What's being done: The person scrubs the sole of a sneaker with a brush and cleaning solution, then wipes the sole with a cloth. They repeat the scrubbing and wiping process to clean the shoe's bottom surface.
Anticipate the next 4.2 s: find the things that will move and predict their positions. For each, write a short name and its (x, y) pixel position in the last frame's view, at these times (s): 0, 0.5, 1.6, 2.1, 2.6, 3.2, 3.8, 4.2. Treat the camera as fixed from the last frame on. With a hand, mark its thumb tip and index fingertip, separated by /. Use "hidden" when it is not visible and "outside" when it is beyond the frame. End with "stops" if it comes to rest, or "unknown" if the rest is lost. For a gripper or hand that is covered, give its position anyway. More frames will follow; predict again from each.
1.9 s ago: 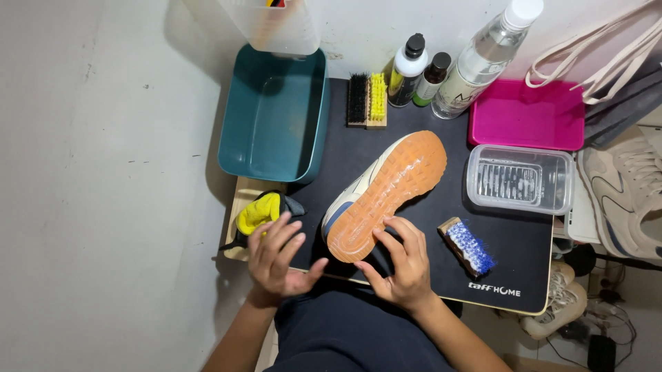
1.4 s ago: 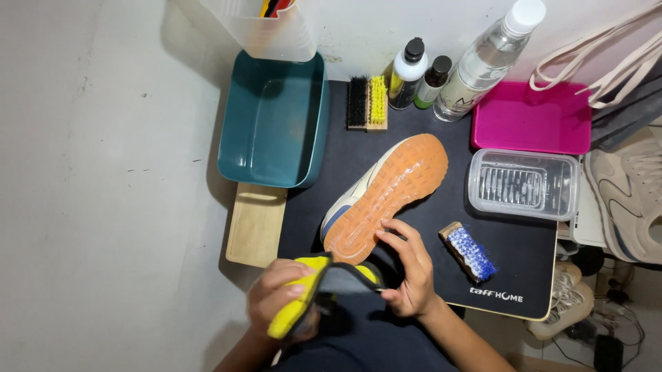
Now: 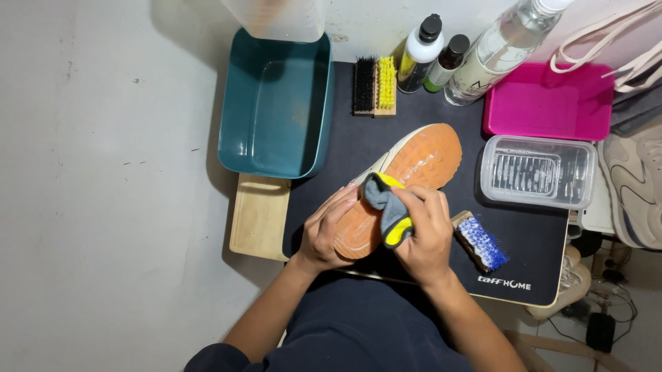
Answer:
white sneaker with orange sole: (399, 176) (391, 178) (388, 188) (388, 185) (389, 186) (391, 183) stops
yellow and gray cloth: (389, 207) (376, 210) (430, 150) (415, 177) (424, 148) (426, 175) (432, 163) (421, 181)
left hand: (384, 245)/(357, 200) (378, 236)/(348, 193) (373, 237)/(344, 190) (372, 234)/(341, 186) (375, 234)/(351, 192) (373, 232)/(348, 188) (380, 234)/(351, 190) (380, 235)/(350, 190)
right hand: (394, 209)/(395, 188) (377, 217)/(374, 198) (435, 157)/(435, 145) (421, 185)/(419, 169) (436, 153)/(427, 126) (434, 194)/(435, 163) (444, 173)/(439, 150) (433, 187)/(425, 174)

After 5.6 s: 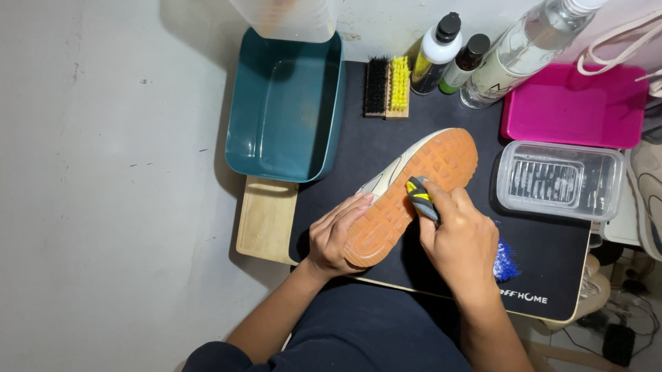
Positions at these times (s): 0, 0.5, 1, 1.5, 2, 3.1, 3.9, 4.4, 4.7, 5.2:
white sneaker with orange sole: (404, 192) (408, 183) (401, 189) (403, 195) (399, 201) (394, 208) (405, 197) (410, 193) (411, 189) (418, 177)
yellow and gray cloth: (421, 198) (405, 211) (402, 241) (377, 268) (349, 264) (356, 285) (375, 261) (405, 275) (439, 221) (411, 208)
left hand: (389, 245)/(368, 208) (385, 240)/(363, 204) (385, 243)/(354, 196) (374, 248)/(361, 205) (345, 241)/(359, 206) (346, 241)/(362, 215) (371, 243)/(363, 204) (384, 253)/(373, 207) (383, 248)/(371, 202) (393, 245)/(378, 203)
right hand: (423, 206)/(424, 186) (410, 219)/(399, 198) (413, 254)/(401, 222) (386, 282)/(376, 248) (370, 268)/(347, 246) (373, 287)/(350, 267) (380, 269)/(370, 243) (405, 274)/(398, 259) (439, 223)/(442, 199) (411, 219)/(417, 191)

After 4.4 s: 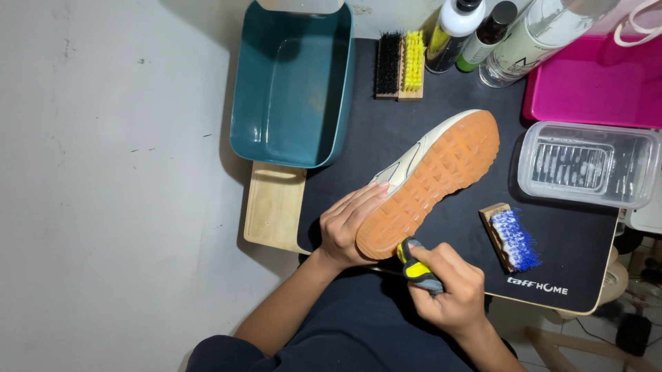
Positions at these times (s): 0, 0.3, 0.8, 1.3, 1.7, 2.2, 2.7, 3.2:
white sneaker with orange sole: (425, 180) (426, 176) (433, 163) (429, 167) (428, 167) (427, 168) (432, 179) (432, 179)
yellow and gray cloth: (418, 267) (456, 209) (425, 196) (476, 169) (463, 157) (451, 233) (398, 265) (307, 211)
left hand: (396, 243)/(384, 195) (395, 239)/(382, 190) (406, 235)/(390, 191) (406, 228)/(385, 182) (408, 223)/(387, 181) (407, 227)/(374, 174) (413, 317)/(379, 291) (309, 218)/(319, 204)
right hand: (417, 265)/(411, 250) (455, 211)/(459, 186) (424, 207)/(431, 177) (480, 176)/(483, 148) (457, 175)/(476, 149) (458, 232)/(450, 203) (422, 334)/(425, 231) (523, 281)/(529, 271)

